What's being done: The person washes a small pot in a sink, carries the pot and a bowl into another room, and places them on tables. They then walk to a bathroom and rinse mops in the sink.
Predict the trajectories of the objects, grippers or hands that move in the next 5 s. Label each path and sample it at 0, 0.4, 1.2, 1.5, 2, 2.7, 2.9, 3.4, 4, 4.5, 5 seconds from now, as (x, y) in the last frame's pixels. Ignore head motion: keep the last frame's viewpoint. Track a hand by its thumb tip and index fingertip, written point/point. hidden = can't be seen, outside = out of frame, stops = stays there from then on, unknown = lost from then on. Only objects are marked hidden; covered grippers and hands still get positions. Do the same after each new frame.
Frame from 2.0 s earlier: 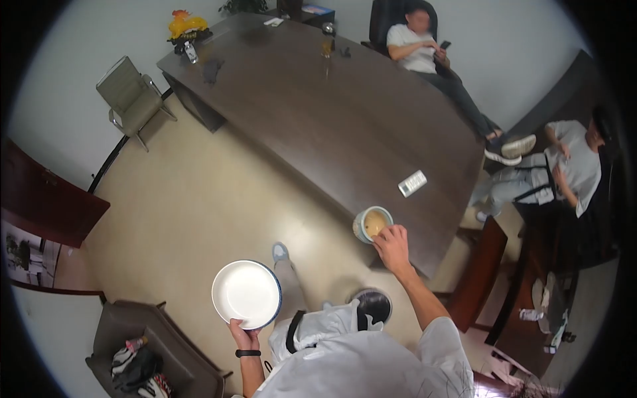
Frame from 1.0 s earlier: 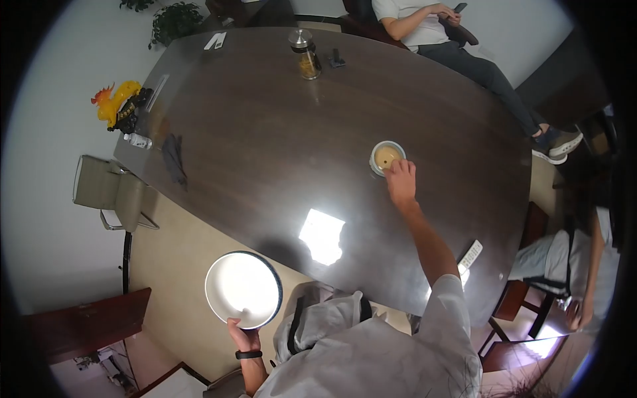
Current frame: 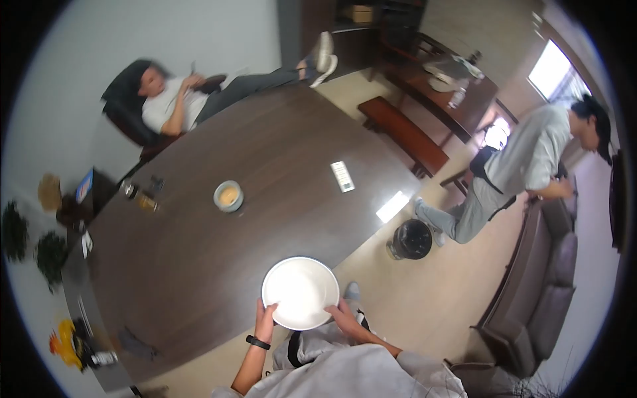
large white bowl with blue pattern: (301, 293) (442, 255) (497, 191) (507, 186) (517, 186) (497, 124) (486, 110) (468, 92) (462, 72) (453, 66) (453, 68)
left hand: (273, 305)/(271, 296) (393, 242)/(392, 246) (437, 158)/(438, 159) (459, 147)/(460, 148) (486, 149)/(487, 149) (455, 114)/(456, 116) (447, 116)/(449, 119) (471, 172)/(472, 176) (437, 91)/(430, 98) stops
right hand: (324, 309)/(324, 296) (444, 281)/(441, 275) (497, 208)/(492, 212) (507, 201)/(503, 204) (519, 197)/(516, 201) (501, 135)/(497, 137) (490, 120)/(486, 123) (474, 99)/(471, 103) (466, 78)/(463, 80) (458, 73)/(455, 75) (461, 73)/(459, 77)

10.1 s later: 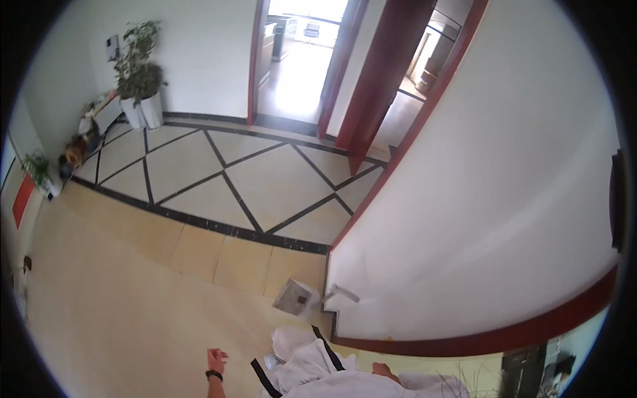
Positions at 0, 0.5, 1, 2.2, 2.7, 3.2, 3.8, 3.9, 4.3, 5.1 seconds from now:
left hand: (219, 350)/(219, 350) (205, 248)/(205, 252) (226, 156)/(225, 160) (384, 130)/(383, 132) (409, 119)/(408, 120) (409, 114)/(410, 115) (415, 91)/(414, 92) (416, 88)/(416, 89) (411, 86)/(410, 87) (413, 70)/(413, 71)
right hand: (367, 371)/(370, 369) (299, 264)/(302, 267) (290, 218)/(289, 223) (407, 160)/(404, 161) (434, 148)/(432, 149) (452, 121)/(451, 122) (438, 113)/(438, 114) (437, 111)/(437, 112) (433, 95)/(432, 96) (428, 85)/(427, 86)

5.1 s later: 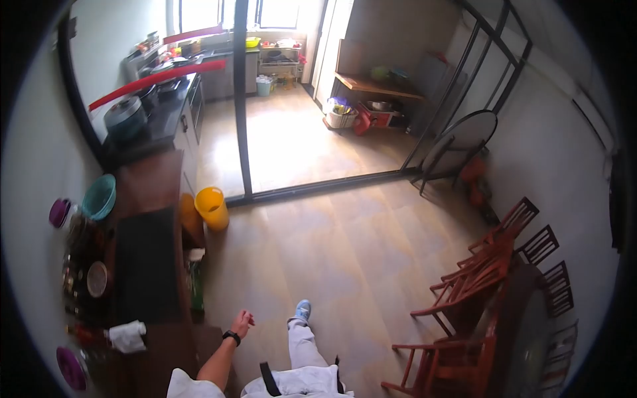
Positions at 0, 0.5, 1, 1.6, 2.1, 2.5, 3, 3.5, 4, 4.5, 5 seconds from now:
left hand: (248, 314)/(251, 319) (249, 258)/(250, 262) (276, 127)/(276, 130) (270, 99)/(270, 101) (258, 94)/(258, 96) (252, 59)/(253, 61) (249, 66)/(249, 66) (259, 52)/(259, 53) (279, 52)/(278, 52) (296, 50)/(295, 50) (306, 46)/(306, 46)
right hand: (357, 377)/(355, 381) (355, 173)/(354, 180) (345, 183)/(346, 187) (324, 89)/(323, 90) (307, 92)/(308, 94) (290, 74)/(290, 76) (278, 49)/(278, 50) (280, 61)/(280, 63) (303, 58)/(302, 59) (321, 48)/(319, 48) (335, 46)/(334, 48)

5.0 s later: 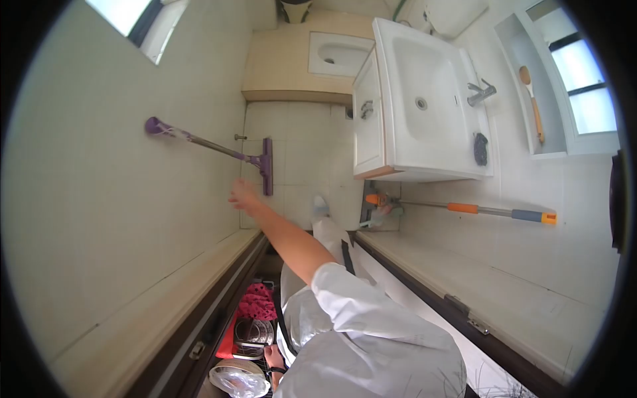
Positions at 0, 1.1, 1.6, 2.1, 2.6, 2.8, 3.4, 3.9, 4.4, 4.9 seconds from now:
gray and orange sponge mop: (423, 204) (397, 220) (359, 203) (331, 161) (296, 74) (317, 59) (415, 144) (391, 184) (399, 188) (399, 175)
left hand: (273, 343)/(275, 344) (265, 277)/(265, 278) (261, 277)/(259, 271) (287, 196)/(285, 194) (314, 57)/(318, 63) (347, 42)/(347, 48) (443, 166)/(433, 174) (477, 47)/(473, 47) (490, 86)/(485, 80) (493, 77)/(491, 74)
right hand: (234, 182)/(237, 181) (413, 235)/(414, 238) (386, 230)/(389, 233) (368, 200)/(371, 202) (351, 120)/(362, 125) (359, 100)/(376, 116) (415, 198)/(417, 217) (373, 208)/(372, 224) (394, 179)/(387, 191) (398, 169)/(392, 182)

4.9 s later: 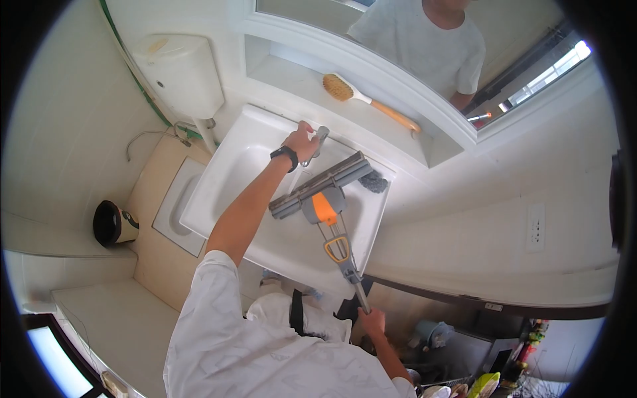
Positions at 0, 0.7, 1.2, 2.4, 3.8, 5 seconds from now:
gray and orange sponge mop: (348, 269) (338, 266) (336, 272) (335, 267) (318, 283) (325, 276)
left hand: (315, 138)/(307, 132) (255, 295)/(256, 295) (311, 290)/(311, 269) (332, 279)/(339, 260) (323, 286)/(321, 282) (332, 277)/(329, 271)
right hand: (359, 309)/(365, 313) (352, 306)/(358, 310) (349, 312)/(356, 315) (348, 309)/(354, 311) (337, 330)/(344, 334) (338, 326)/(343, 324)

